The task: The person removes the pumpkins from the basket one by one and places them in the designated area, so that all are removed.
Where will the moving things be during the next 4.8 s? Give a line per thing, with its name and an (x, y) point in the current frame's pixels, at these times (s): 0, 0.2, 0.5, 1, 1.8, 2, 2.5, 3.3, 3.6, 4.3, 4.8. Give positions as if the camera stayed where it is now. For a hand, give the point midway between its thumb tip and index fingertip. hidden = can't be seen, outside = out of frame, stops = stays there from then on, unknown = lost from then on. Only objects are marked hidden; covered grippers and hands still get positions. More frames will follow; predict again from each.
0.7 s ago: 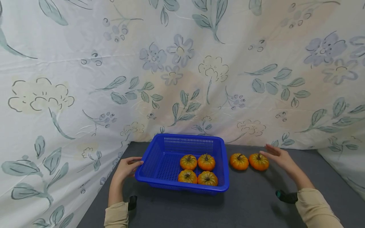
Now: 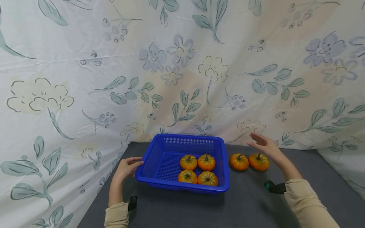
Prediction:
right hand: (252, 137) (247, 135) (237, 134) (227, 133) (212, 130) (207, 131) (199, 133) (189, 147) (187, 156) (186, 169) (186, 171)

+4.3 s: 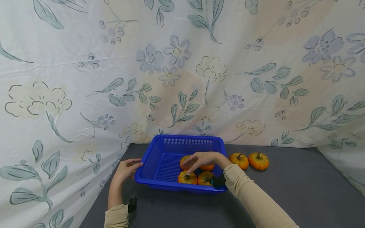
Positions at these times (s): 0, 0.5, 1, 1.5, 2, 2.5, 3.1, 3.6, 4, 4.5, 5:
small orange pumpkin: (187, 179) (187, 179) (187, 179) (187, 177) (186, 177) (185, 178) (184, 178) (184, 178) (184, 173) (185, 167) (191, 159)
right hand: (186, 169) (185, 172) (188, 174) stops

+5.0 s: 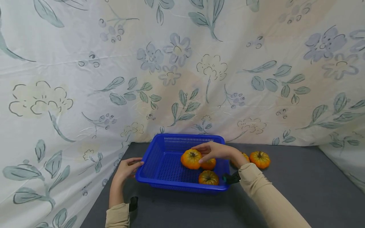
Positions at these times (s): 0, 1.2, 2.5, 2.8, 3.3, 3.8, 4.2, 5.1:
small orange pumpkin: (192, 159) (228, 145) (275, 153) (279, 159) (280, 161) stops
right hand: (196, 156) (235, 143) (285, 152) (290, 157) unknown

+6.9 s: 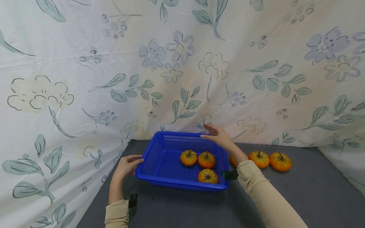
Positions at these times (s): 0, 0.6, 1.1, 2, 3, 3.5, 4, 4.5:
right hand: (204, 130) (194, 137) (191, 146) (188, 155) (187, 161) (187, 161) (186, 158) (188, 152)

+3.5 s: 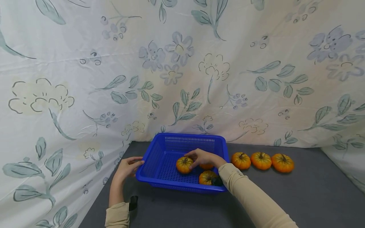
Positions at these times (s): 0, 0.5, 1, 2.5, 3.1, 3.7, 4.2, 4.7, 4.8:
small orange pumpkin: (185, 165) (184, 163) (185, 156) (223, 149) (238, 156) (242, 171) stops
right hand: (188, 162) (187, 160) (189, 153) (229, 147) (244, 154) (248, 168) stops

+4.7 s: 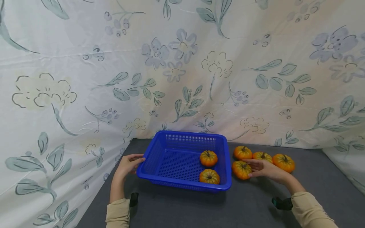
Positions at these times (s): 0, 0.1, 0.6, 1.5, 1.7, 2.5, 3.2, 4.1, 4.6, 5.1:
right hand: (248, 168) (248, 167) (249, 166) (243, 149) (240, 145) (220, 134) (205, 135) (199, 163) (204, 171) (207, 175)

